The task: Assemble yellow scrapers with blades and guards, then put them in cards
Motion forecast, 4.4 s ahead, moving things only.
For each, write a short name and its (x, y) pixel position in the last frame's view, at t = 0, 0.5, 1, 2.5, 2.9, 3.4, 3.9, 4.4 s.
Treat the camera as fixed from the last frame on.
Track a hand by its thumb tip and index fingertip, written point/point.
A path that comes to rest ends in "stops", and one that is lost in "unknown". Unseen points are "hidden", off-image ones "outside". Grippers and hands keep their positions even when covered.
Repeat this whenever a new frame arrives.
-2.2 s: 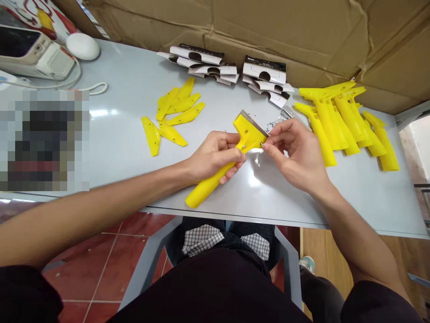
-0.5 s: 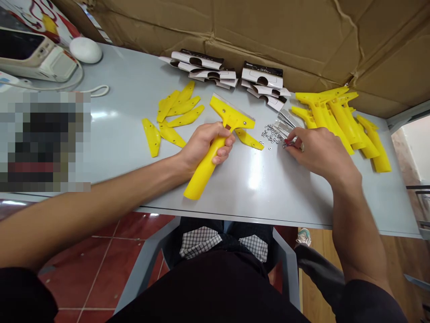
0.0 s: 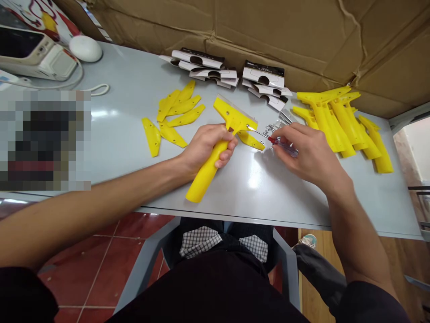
screwdriver with translucent purple handle: (275, 142) (276, 140) hidden (277, 129) (280, 126) stops

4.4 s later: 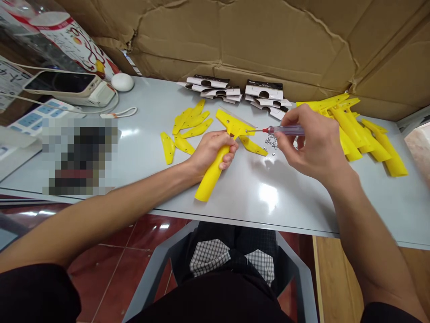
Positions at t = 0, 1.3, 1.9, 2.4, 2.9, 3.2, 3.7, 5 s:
right hand: (274, 133)/(281, 131) (274, 133)/(280, 134) (275, 132)/(280, 127) (274, 130)/(279, 132) (273, 133)/(275, 132) (277, 136)/(279, 133) (276, 132)/(280, 133) (275, 136)/(278, 141)

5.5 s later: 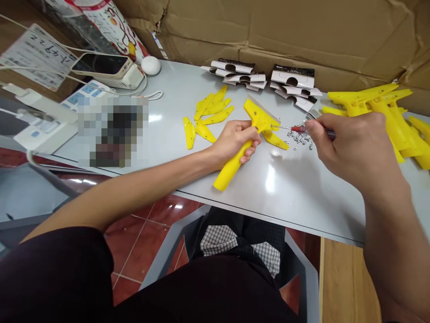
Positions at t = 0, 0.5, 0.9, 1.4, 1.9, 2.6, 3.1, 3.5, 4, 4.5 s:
screwdriver with translucent purple handle: (304, 129) (303, 130) (305, 130) (305, 129) (307, 124) (308, 122) (308, 124) (309, 118) (309, 121) (300, 141)
right hand: (307, 123)/(306, 136) (304, 135)/(296, 131) (306, 130)/(300, 136) (312, 123)/(307, 112) (313, 130)/(302, 119) (311, 125)/(309, 121) (307, 127)/(311, 124) (314, 124)/(311, 120) (307, 125)/(308, 118) (300, 143)/(294, 136)

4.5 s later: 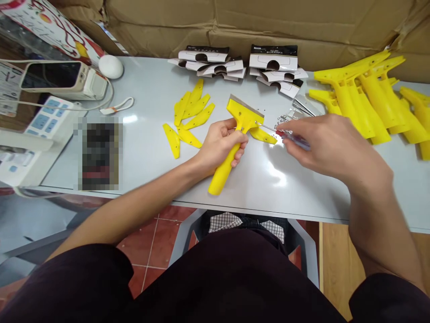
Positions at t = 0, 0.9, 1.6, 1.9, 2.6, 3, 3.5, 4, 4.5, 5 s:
yellow scraper with blade: (234, 147) (222, 137) (222, 131) (229, 135) (235, 160) (232, 164) (233, 163) (233, 161) (233, 160) (235, 155)
screwdriver with translucent purple handle: (286, 135) (306, 148) hidden hidden hidden hidden (325, 170) stops
left hand: (251, 139)/(236, 133) (235, 119)/(227, 119) (226, 105)/(228, 114) (242, 111)/(237, 106) (261, 147)/(256, 148) (256, 143)/(249, 153) (254, 144)/(247, 152) (252, 138)/(246, 149) (251, 136)/(245, 148) (254, 135)/(250, 130)
right hand: (287, 138)/(280, 130) (310, 153)/(308, 145) (287, 136)/(283, 142) unknown

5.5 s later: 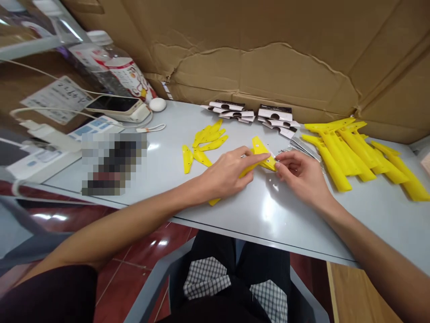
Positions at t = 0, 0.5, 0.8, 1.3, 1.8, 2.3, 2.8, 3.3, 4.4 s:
yellow scraper with blade: (243, 170) (244, 171) (242, 162) (241, 160) (241, 161) (243, 164) stops
left hand: (249, 171)/(268, 157) (249, 172)/(270, 160) (252, 160)/(266, 144) (250, 148)/(252, 133) (258, 153)/(251, 135) (258, 155)/(251, 141) (260, 159)/(251, 146) stops
right hand: (272, 164)/(274, 161) (271, 165)/(274, 161) (290, 155)/(289, 156) (282, 169)/(280, 169) (300, 159)/(297, 162) (304, 164)/(295, 168) (297, 168)/(289, 170) (293, 164)/(286, 165) (287, 175)/(279, 180)

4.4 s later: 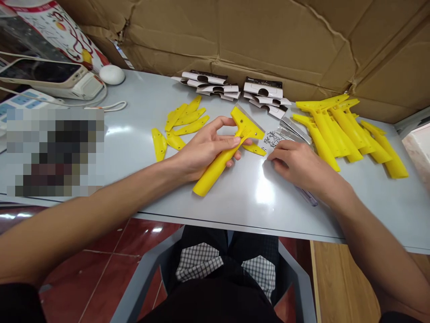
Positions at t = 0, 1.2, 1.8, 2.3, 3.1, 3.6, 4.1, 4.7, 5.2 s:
yellow scraper with blade: (228, 153) (237, 176) (231, 158) (232, 158) (231, 158) (232, 157) (232, 163) (231, 160) (228, 159)
screwdriver with translucent purple handle: (304, 193) (304, 193) (278, 211) (291, 168) (284, 157) (297, 134) (285, 143) (282, 134) (274, 128)
left hand: (247, 141)/(236, 126) (266, 162)/(252, 148) (249, 144)/(237, 131) (249, 145)/(239, 131) (249, 146)/(239, 132) (249, 145)/(237, 131) (253, 148)/(240, 136) (251, 147)/(238, 135) (247, 147)/(233, 132)
right hand: (277, 160)/(269, 166) (265, 141)/(264, 148) (263, 202)/(274, 203) (278, 159)/(287, 166) (288, 161)/(281, 157) (302, 139)/(288, 137) (286, 146)/(274, 143) (280, 134)/(275, 135) (275, 130)/(269, 136)

